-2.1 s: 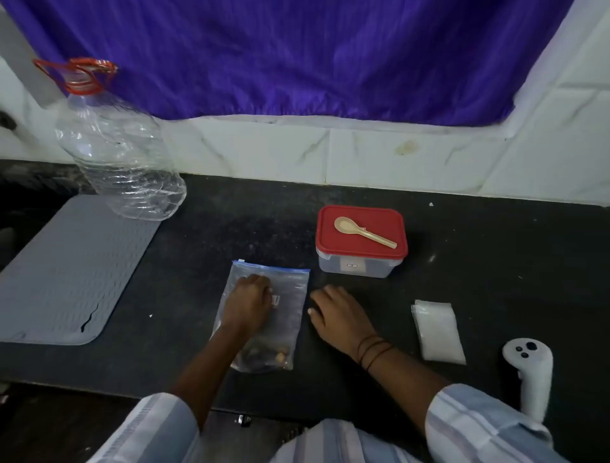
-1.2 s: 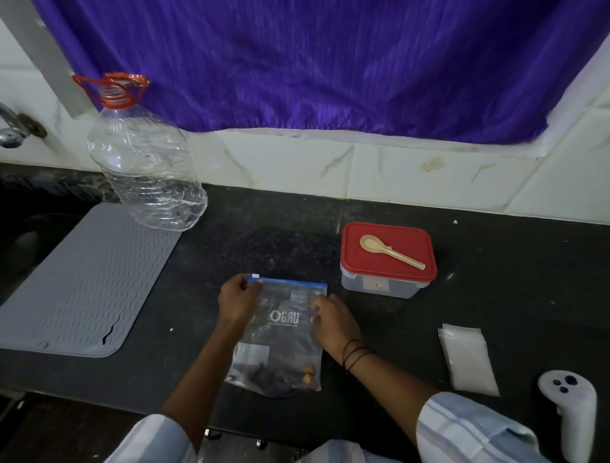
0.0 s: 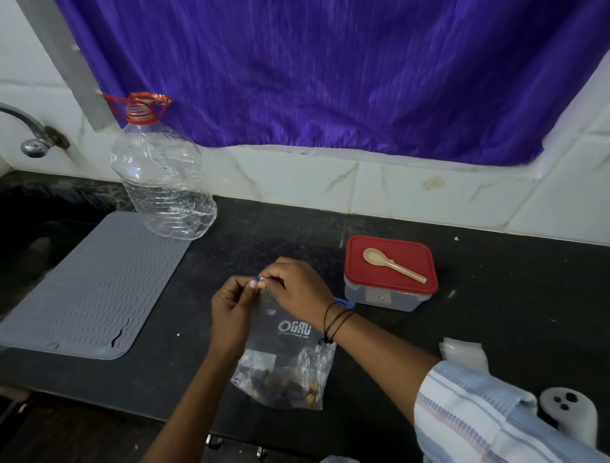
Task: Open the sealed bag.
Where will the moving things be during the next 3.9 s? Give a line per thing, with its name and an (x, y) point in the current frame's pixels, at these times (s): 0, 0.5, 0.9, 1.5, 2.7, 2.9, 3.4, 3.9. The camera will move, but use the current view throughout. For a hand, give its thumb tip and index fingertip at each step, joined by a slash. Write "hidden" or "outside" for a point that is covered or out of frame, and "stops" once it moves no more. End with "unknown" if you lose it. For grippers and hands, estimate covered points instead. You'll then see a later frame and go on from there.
large clear bag with blue zipper: (286, 347) (270, 339) (271, 345) (272, 353) (291, 346) (294, 343) (300, 340) (303, 345)
left hand: (254, 283)/(263, 287) (223, 282)/(232, 288) (229, 276)/(247, 290) (289, 307)/(292, 309) (270, 292)/(296, 300) (270, 293)/(288, 295) (268, 296)/(281, 321) (275, 307)/(295, 317)
right hand: (263, 279)/(261, 279) (310, 289)/(308, 290) (323, 294)/(316, 292) (305, 287)/(296, 281) (295, 297)/(288, 294) (306, 290)/(309, 284) (318, 308)/(309, 307) (305, 321)/(296, 322)

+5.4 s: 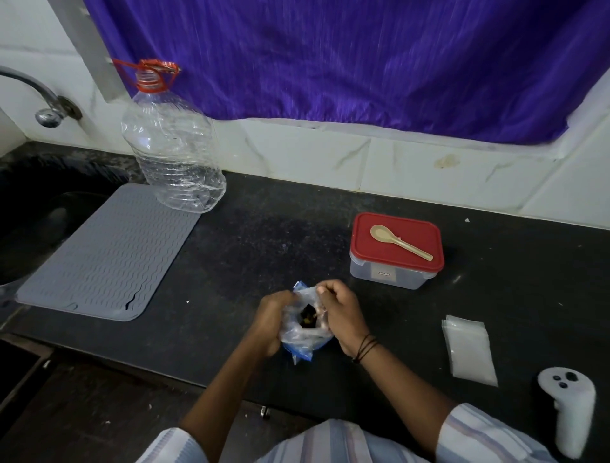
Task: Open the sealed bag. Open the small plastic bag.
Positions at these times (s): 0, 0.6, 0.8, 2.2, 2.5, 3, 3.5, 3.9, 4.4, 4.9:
large clear bag with blue zipper: (305, 324) (309, 331) (306, 332) (310, 335) (316, 335) (307, 323) stops
small clear zip pouch: hidden hidden hidden hidden hidden hidden (468, 349) (471, 348) (450, 297) (388, 287)
left hand: (300, 299)/(305, 304) (298, 301)/(291, 305) (303, 299)/(294, 302) (306, 313)/(300, 290) (311, 295)/(299, 285) (409, 303)/(409, 305) (459, 331)/(452, 323) (458, 322)/(457, 311) (444, 296)/(449, 302) (379, 289)/(382, 291)
right hand: (321, 289)/(316, 293) (320, 306)/(312, 303) (312, 324)/(310, 323) (317, 341)/(308, 315) (329, 315)/(327, 313) (455, 313)/(457, 319) (483, 340)/(490, 342) (496, 342)/(491, 341) (454, 292)/(450, 302) (394, 290)/(389, 291)

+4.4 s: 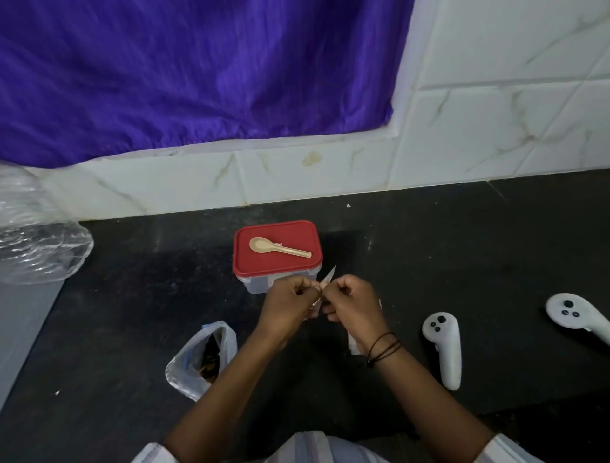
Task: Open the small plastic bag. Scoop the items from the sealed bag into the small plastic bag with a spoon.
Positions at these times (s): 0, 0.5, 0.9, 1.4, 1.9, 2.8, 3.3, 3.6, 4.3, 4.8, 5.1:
large clear bag with blue zipper: (202, 360) (202, 360) (202, 360) (202, 360) (202, 360) (202, 360) (209, 378) (206, 374) (209, 374) (209, 371) (200, 378)
small beige spoon: (277, 248) (277, 248) (277, 248) (277, 248) (273, 246) (223, 350) (222, 348) (221, 348) (230, 343) (241, 343) (249, 345)
small clear zip pouch: (322, 289) (262, 301) (231, 313) (224, 329) (190, 320) (140, 355) (171, 358) (167, 357) (167, 354) (167, 355) (146, 360)
left hand: (317, 290)/(323, 294) (254, 306)/(255, 307) (218, 316)/(211, 322) (242, 355)/(230, 304) (219, 317)/(205, 314) (166, 348)/(145, 352) (187, 362)/(171, 363) (190, 370)/(182, 363) (196, 367)/(183, 361) (198, 356)/(182, 355) (180, 351)/(155, 357)
right hand: (323, 284)/(324, 293) (269, 301)/(265, 303) (244, 327)/(237, 317) (229, 327)/(237, 331) (259, 253)/(262, 257) (212, 351)/(209, 355) (206, 354)/(209, 349) (216, 353)/(212, 343) (225, 347)/(224, 342) (242, 343)/(232, 349) (258, 344)/(242, 351)

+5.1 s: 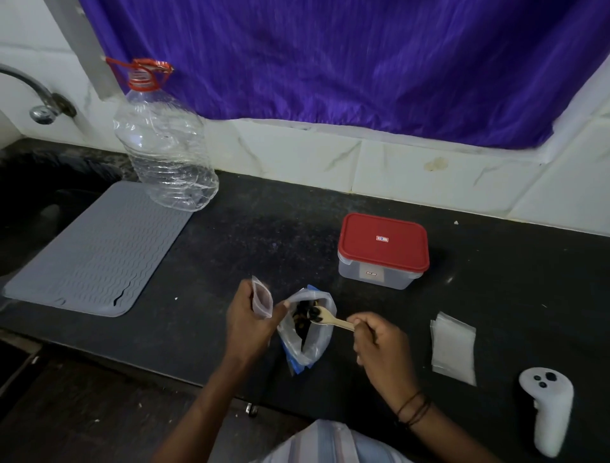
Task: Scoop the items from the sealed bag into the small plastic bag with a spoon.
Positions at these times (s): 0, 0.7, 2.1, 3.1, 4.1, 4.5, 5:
small beige spoon: (336, 322) (316, 305) (318, 316) (322, 318) (330, 315) (319, 302) (281, 304)
small clear zip pouch: (261, 299) (286, 302) (274, 299) (273, 301) (260, 300) (266, 299) (273, 299)
left hand: (288, 303)/(268, 300) (304, 308)/(289, 299) (296, 317)/(291, 306) (290, 318)/(284, 305) (284, 303)/(268, 301) (287, 301)/(270, 297) (293, 303)/(279, 296)
right hand: (358, 323)/(344, 324) (345, 303)/(329, 305) (324, 312)/(326, 324) (326, 316)/(327, 327) (352, 314)/(342, 315) (349, 300)/(337, 301) (303, 323)/(286, 310)

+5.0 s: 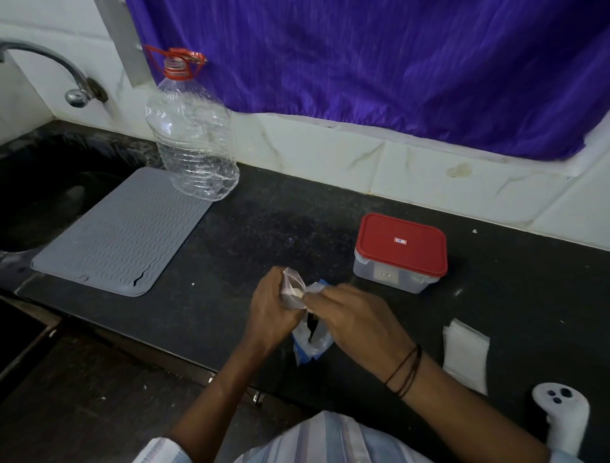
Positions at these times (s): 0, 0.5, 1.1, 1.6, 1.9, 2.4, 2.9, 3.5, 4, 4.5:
large clear bag with blue zipper: (313, 333) (315, 324) (319, 323) (322, 321) stops
small beige spoon: (302, 295) (335, 309) (332, 314) (339, 311) (349, 311) (338, 285) (318, 284) (326, 308) hidden hidden
small clear zip pouch: (292, 290) (286, 291) (288, 291) (289, 291) (277, 285) (299, 291) (300, 290) (301, 285) (345, 279) (364, 300)
left hand: (311, 296)/(298, 288) (305, 299)/(287, 293) (306, 306)/(300, 295) (305, 306)/(297, 294) (299, 290)/(282, 285) (316, 296)/(303, 286) (319, 293)/(304, 286) (327, 288)/(304, 280) (359, 290)/(333, 269) (344, 270)/(348, 282)
right hand: (321, 315)/(306, 302) (340, 303)/(342, 310) (341, 302)/(341, 310) (359, 307)/(348, 311) (375, 309)/(365, 309) (366, 279)/(356, 283) (338, 292)/(329, 286) (335, 292)/(334, 275) (349, 273)/(354, 257) (365, 278)/(370, 267)

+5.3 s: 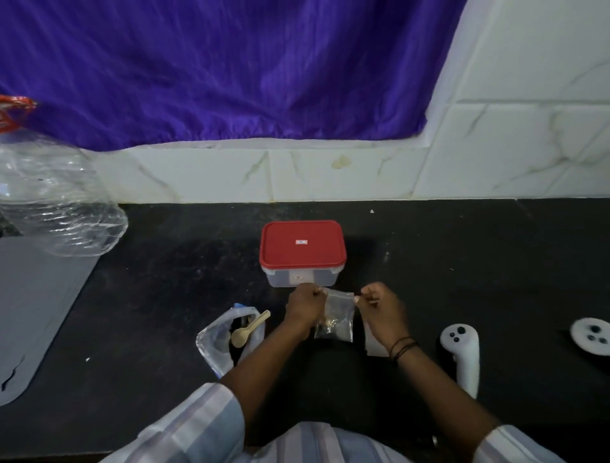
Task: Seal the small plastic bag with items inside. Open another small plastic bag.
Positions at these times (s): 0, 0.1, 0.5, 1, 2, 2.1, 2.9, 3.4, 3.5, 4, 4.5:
small clear zip pouch: hidden hidden (380, 328) (381, 329) (375, 322) (374, 322) (372, 298) (328, 280) (323, 281) (295, 286) (258, 294)
left hand: (321, 293)/(325, 301) (322, 298)/(327, 307) (333, 302)/(327, 281) (365, 320)/(365, 310) (368, 322)/(367, 313) (366, 322)/(366, 312) (367, 292)/(376, 290) (317, 279)/(325, 287) (313, 280)/(320, 289) (281, 286)/(279, 300) (271, 302)/(255, 271)
right hand: (357, 297)/(361, 295) (373, 303)/(376, 299) (392, 317)/(400, 313) (397, 317)/(395, 313) (378, 318)/(377, 312) (384, 317)/(381, 314) (377, 290)/(374, 293) (332, 283)/(328, 281) (327, 282)/(322, 279) (304, 285)/(294, 289) (267, 291)/(248, 300)

